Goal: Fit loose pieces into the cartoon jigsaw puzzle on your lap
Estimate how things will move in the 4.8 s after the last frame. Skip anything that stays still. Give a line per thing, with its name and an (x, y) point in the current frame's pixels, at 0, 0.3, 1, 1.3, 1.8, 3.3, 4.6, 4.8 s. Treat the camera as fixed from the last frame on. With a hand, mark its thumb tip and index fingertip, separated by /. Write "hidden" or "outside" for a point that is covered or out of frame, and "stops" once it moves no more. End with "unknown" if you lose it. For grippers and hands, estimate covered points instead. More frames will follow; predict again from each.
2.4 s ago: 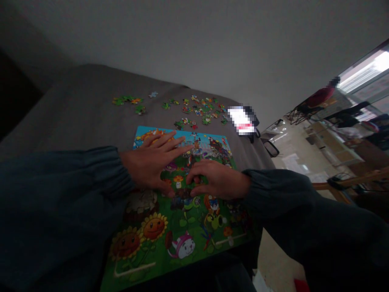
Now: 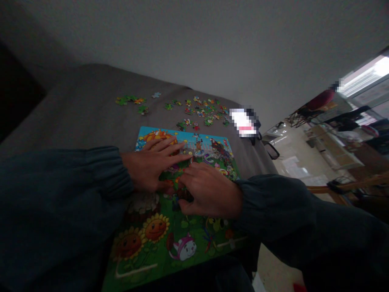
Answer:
green and white puzzle piece: (187, 122) (187, 122) (187, 122) (187, 122) (187, 122) (184, 121) (213, 158) (213, 156)
left hand: (174, 190)/(191, 157) (173, 190)/(191, 158) (178, 194)/(194, 163) (178, 196)/(195, 165) (177, 196)/(195, 164) (160, 122)/(164, 122) (164, 127)/(165, 125) (164, 128)/(166, 125)
right hand: (180, 201)/(185, 191) (184, 203)/(187, 192) (199, 214)/(187, 199) (199, 213)/(186, 200) (199, 212)/(188, 199) (184, 126)/(183, 121) (213, 167)/(209, 164) (215, 166)/(210, 162)

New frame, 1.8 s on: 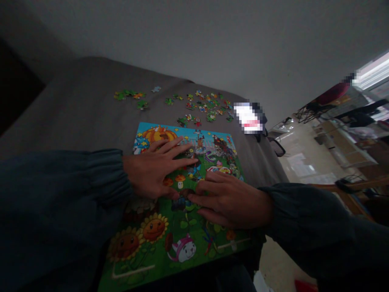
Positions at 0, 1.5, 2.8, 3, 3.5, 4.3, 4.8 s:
green and white puzzle piece: (188, 118) (185, 116) (215, 156) (214, 154) (227, 159) (226, 164) (226, 164)
left hand: (177, 195)/(196, 162) (159, 118)/(164, 118) (164, 124)/(165, 122) stops
right hand: (199, 213)/(187, 199) (185, 122)/(184, 116) (215, 166)/(211, 163) (217, 164)/(211, 160) (229, 167)/(223, 162) (227, 175)/(221, 164) (227, 175)/(221, 164)

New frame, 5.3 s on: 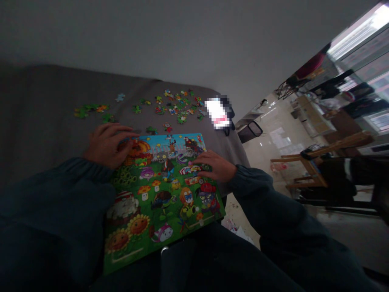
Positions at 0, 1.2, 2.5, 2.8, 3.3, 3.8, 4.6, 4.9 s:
red puzzle piece: (168, 128) (167, 127) (202, 178) (198, 177) (199, 179) (197, 180) hidden hidden
right hand: (197, 174)/(190, 164) (167, 131)/(166, 126) (206, 181)/(201, 178) (202, 178)/(197, 175) (203, 179)/(198, 176) (203, 182)/(197, 180) (206, 160)/(202, 150) (182, 121)/(182, 114)

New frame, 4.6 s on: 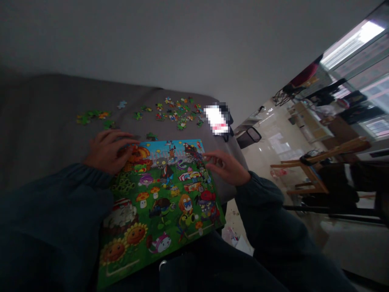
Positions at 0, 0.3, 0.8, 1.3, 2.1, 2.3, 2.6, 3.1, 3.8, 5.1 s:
green patterned puzzle piece: (182, 126) (181, 124) (171, 168) (152, 194) (152, 190) (151, 193) stops
right hand: (206, 166)/(202, 156) (182, 127)/(183, 121) (177, 166)/(172, 166) (158, 194)/(152, 193) (154, 194)/(150, 181) (154, 201)/(153, 186) (156, 207)/(155, 190) (156, 207)/(156, 190) (161, 195)/(155, 188) (156, 209)/(156, 190)

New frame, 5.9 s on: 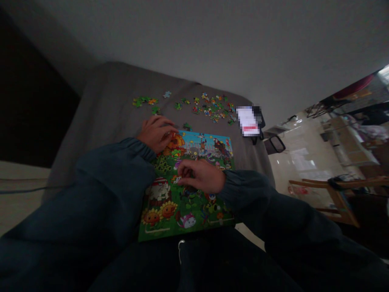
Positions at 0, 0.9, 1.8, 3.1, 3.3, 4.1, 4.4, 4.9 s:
right hand: (177, 184)/(180, 178) (175, 185)/(175, 180) (176, 190)/(178, 185) (188, 198)/(181, 186) (188, 198)/(180, 188) (185, 209)/(177, 197) (186, 213)/(177, 198) (188, 210)/(182, 196)

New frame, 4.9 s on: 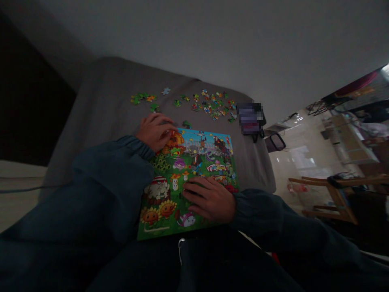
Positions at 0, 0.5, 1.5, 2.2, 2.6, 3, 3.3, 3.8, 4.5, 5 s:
small green puzzle piece: hidden hidden (216, 115) (216, 115) (216, 115) (216, 115) (216, 115) (217, 114) (232, 131) (231, 163)
right hand: (187, 209)/(182, 195) (183, 210)/(179, 191) (240, 122)/(255, 109) (243, 122)/(252, 110) (246, 121)/(251, 102) (256, 121)/(254, 104) (244, 124)/(241, 109) (216, 121)/(215, 111) (231, 137)/(227, 131) (229, 167)/(225, 165)

